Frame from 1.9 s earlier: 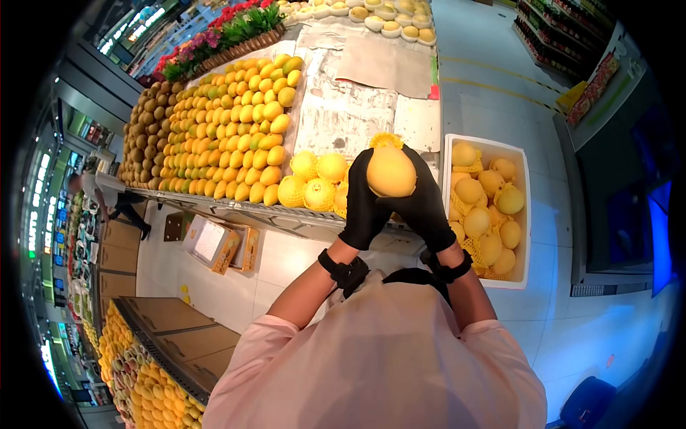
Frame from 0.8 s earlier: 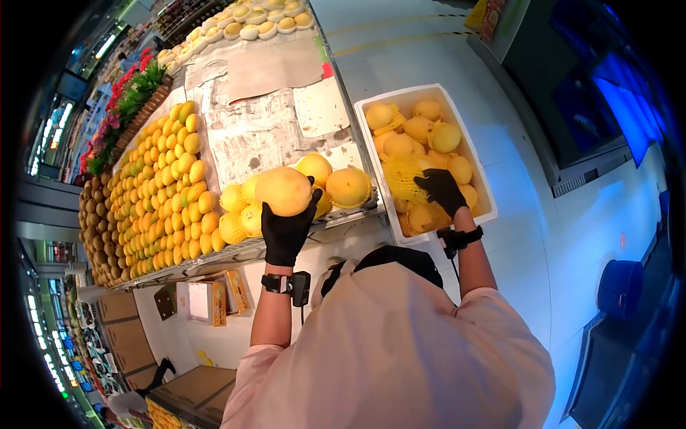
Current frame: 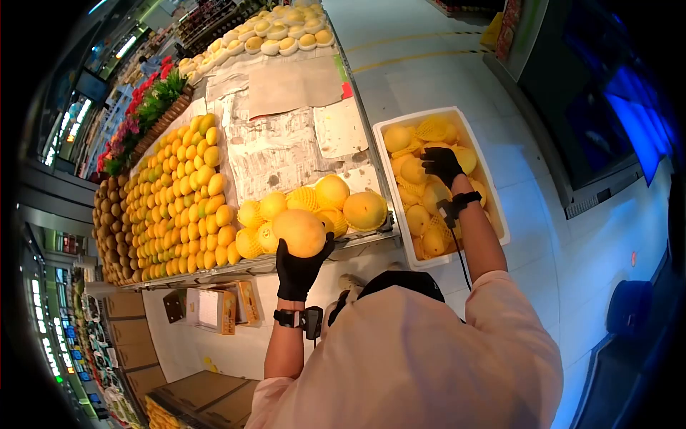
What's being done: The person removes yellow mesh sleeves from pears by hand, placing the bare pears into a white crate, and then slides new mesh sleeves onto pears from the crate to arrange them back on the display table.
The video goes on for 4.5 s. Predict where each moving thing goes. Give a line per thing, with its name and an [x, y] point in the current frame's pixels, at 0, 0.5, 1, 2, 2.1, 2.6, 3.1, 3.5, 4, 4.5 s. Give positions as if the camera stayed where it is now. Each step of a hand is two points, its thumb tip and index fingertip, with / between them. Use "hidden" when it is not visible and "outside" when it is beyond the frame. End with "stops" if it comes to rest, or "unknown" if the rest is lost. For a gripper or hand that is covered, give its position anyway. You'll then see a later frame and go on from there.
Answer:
yellow pear: [299, 232] [378, 197] [433, 147] [423, 130] stops
left hand: [322, 239]/[313, 222] [385, 207]/[375, 189] [326, 216]/[327, 202] [290, 237]/[294, 232] [290, 235]/[294, 230] [276, 226]/[279, 239] [266, 237]/[272, 252] [260, 255]/[266, 272] [288, 290]/[288, 298] [273, 293]/[277, 308]
right hand: [429, 149]/[424, 151] [388, 203]/[381, 176] [429, 150]/[431, 138] [423, 119]/[429, 126] [427, 119]/[431, 127] [455, 145]/[449, 147] [449, 179]/[443, 179] [427, 203]/[423, 205] [390, 230]/[391, 222] [361, 244]/[367, 205]

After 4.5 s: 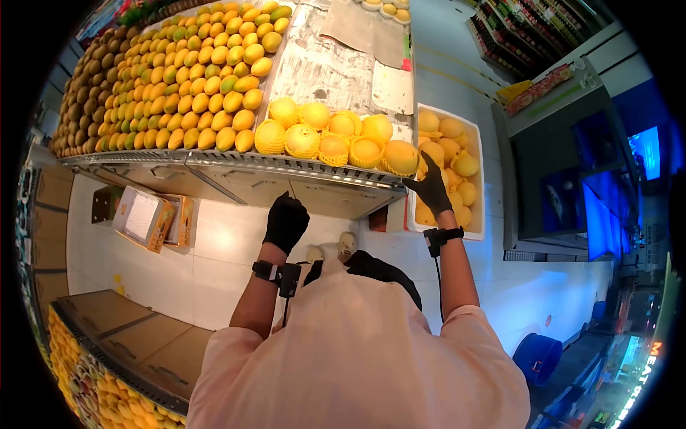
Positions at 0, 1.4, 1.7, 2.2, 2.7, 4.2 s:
yellow pear: [400, 157] [396, 152] [395, 151] [396, 154] [399, 152] [421, 137]
yellow mesh sleeve: [399, 171] [397, 167] [397, 167] [395, 167] [397, 166] [407, 127]
left hand: [295, 193]/[294, 212] [333, 192]/[331, 200] [375, 189]/[380, 178] [401, 173]/[397, 166] [407, 172]/[405, 165] [396, 148]/[380, 130]
right hand: [402, 181]/[420, 152] [397, 164]/[401, 139] [396, 165]/[399, 138] [398, 170]/[403, 136] [401, 167]/[405, 136] [411, 157]/[432, 122]

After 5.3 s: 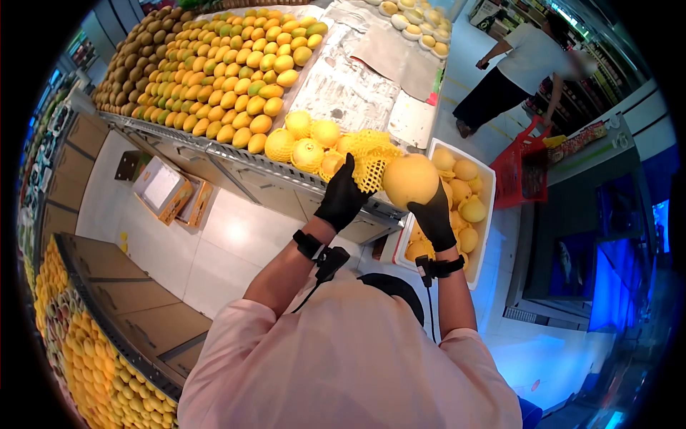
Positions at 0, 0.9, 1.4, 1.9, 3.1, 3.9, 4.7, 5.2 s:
yellow pear: [411, 181] [380, 167] [366, 179] [399, 182] [513, 260] [488, 247] [429, 216] [436, 203]
yellow mesh sleeve: [372, 163] [368, 190] [382, 199] [361, 163] [399, 214] [422, 229] stops
left hand: [369, 166]/[373, 158] [388, 193]/[377, 166] [379, 201]/[374, 177] [355, 171]/[362, 159] [400, 200]/[407, 202] [419, 225]/[418, 218] [374, 240]/[376, 235] [381, 233]/[384, 231]
right hand: [405, 204]/[419, 171] [399, 189]/[416, 159] [396, 197]/[401, 177] [391, 193]/[412, 163] [490, 259]/[508, 254] [493, 244]/[485, 234] [426, 202]/[429, 212] [439, 215]/[434, 219]

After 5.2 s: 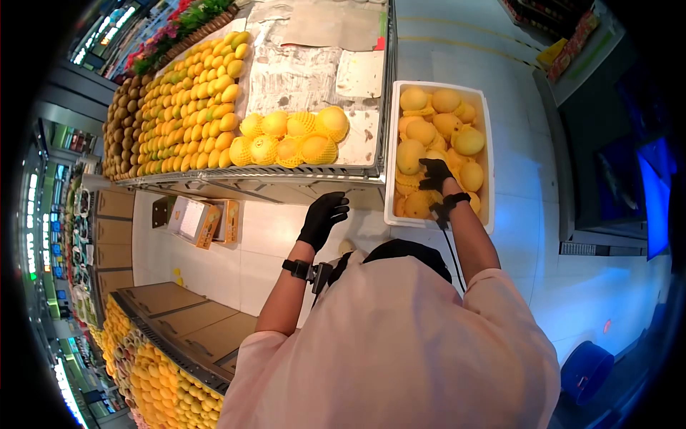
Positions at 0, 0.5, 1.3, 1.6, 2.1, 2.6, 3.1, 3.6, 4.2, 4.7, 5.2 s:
yellow pear: [331, 123] [331, 123] [331, 123] [331, 123] [331, 123] [331, 123] [329, 119] [328, 122] [331, 108] [281, 111] [250, 131]
yellow mesh sleeve: [340, 134] [340, 134] [340, 134] [340, 134] [340, 134] [340, 134] [332, 125] [330, 126] [334, 113] [283, 115] [253, 132]
left hand: [335, 199]/[342, 195] [304, 184]/[304, 198] [275, 164]/[275, 168] [256, 160]/[259, 162] [244, 152]/[247, 155] [247, 156]/[247, 156] [238, 153]/[242, 155] [241, 157]/[242, 158] [237, 155]/[243, 149] [246, 141]/[261, 132] [234, 135]/[253, 129]
right hand: [420, 158]/[420, 164] [420, 149]/[418, 158] [380, 133]/[379, 131] [353, 132]/[353, 131] [338, 136]/[342, 133] [318, 123]/[344, 107] [311, 128]/[334, 104] [319, 121]/[332, 106] [329, 109]/[332, 98] [272, 119]/[287, 99] [248, 145]/[259, 111]

